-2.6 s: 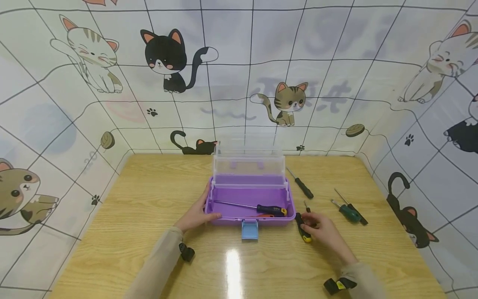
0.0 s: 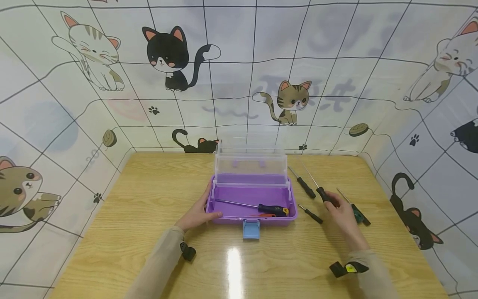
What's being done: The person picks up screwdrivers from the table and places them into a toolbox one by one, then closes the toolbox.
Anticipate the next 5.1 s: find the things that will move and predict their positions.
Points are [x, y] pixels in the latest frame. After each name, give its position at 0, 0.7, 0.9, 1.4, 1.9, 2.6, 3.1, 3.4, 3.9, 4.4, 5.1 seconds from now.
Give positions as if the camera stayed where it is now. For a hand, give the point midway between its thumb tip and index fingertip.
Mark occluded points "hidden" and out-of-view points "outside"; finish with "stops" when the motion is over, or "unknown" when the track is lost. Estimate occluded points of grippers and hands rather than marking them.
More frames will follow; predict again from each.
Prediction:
large screwdriver with black and yellow handle: [319, 189] [322, 178] [320, 177] [314, 175] [306, 173] [291, 176] [281, 183] [275, 186] [267, 190] [259, 200] [255, 205]
right hand: [329, 195] [333, 186] [332, 185] [329, 183] [322, 182] [309, 185] [300, 189] [295, 191] [287, 194] [279, 202] [271, 204]

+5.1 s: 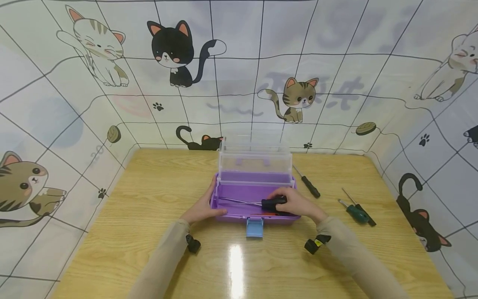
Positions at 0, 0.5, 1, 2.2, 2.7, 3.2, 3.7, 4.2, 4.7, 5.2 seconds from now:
right hand: [275, 203] [282, 196] [295, 190] [316, 188] [325, 188] [334, 186] [345, 186] [354, 187] [357, 192] [363, 199]

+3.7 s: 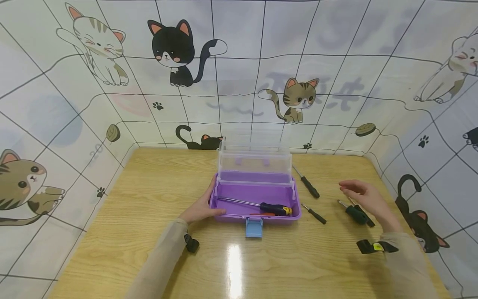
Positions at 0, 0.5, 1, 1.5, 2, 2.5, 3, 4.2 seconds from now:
right hand: [345, 186] [353, 188] [356, 193] [362, 200] [366, 207] [366, 210] [365, 210] [360, 201]

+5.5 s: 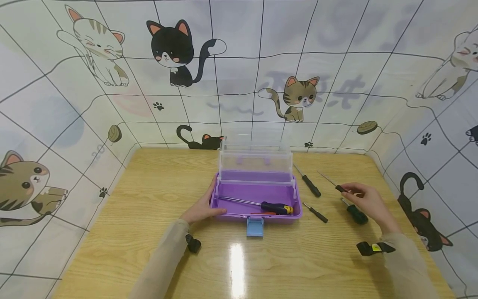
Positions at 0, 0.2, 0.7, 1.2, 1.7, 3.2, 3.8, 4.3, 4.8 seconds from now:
thin screwdriver with slim black handle: [339, 188] [335, 186] [326, 183] [318, 180] [311, 177] [284, 177] [274, 174] [266, 172] [260, 174]
right hand: [345, 189] [341, 188] [332, 185] [323, 182] [317, 179] [291, 180] [280, 176] [273, 174] [266, 175]

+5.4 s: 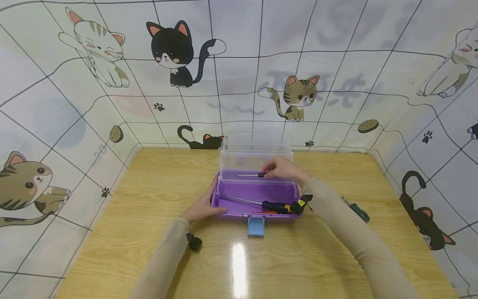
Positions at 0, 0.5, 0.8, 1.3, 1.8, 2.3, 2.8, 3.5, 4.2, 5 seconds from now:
right hand: [266, 176] [266, 174] [269, 173] [280, 174] [289, 173] [295, 172] [300, 171] [307, 174] [309, 177] [312, 180]

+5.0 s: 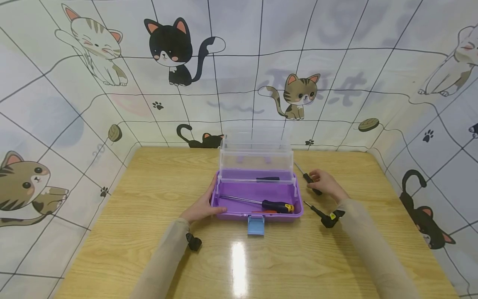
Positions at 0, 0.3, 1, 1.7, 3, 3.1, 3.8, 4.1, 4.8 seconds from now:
medium screwdriver with black handle: [308, 179] [308, 179] [308, 179] [310, 175] [317, 167] [318, 167] [318, 163] [316, 161] [312, 159]
right hand: [312, 180] [311, 181] [312, 181] [316, 179] [325, 172] [325, 171] [325, 167] [323, 165] [320, 162]

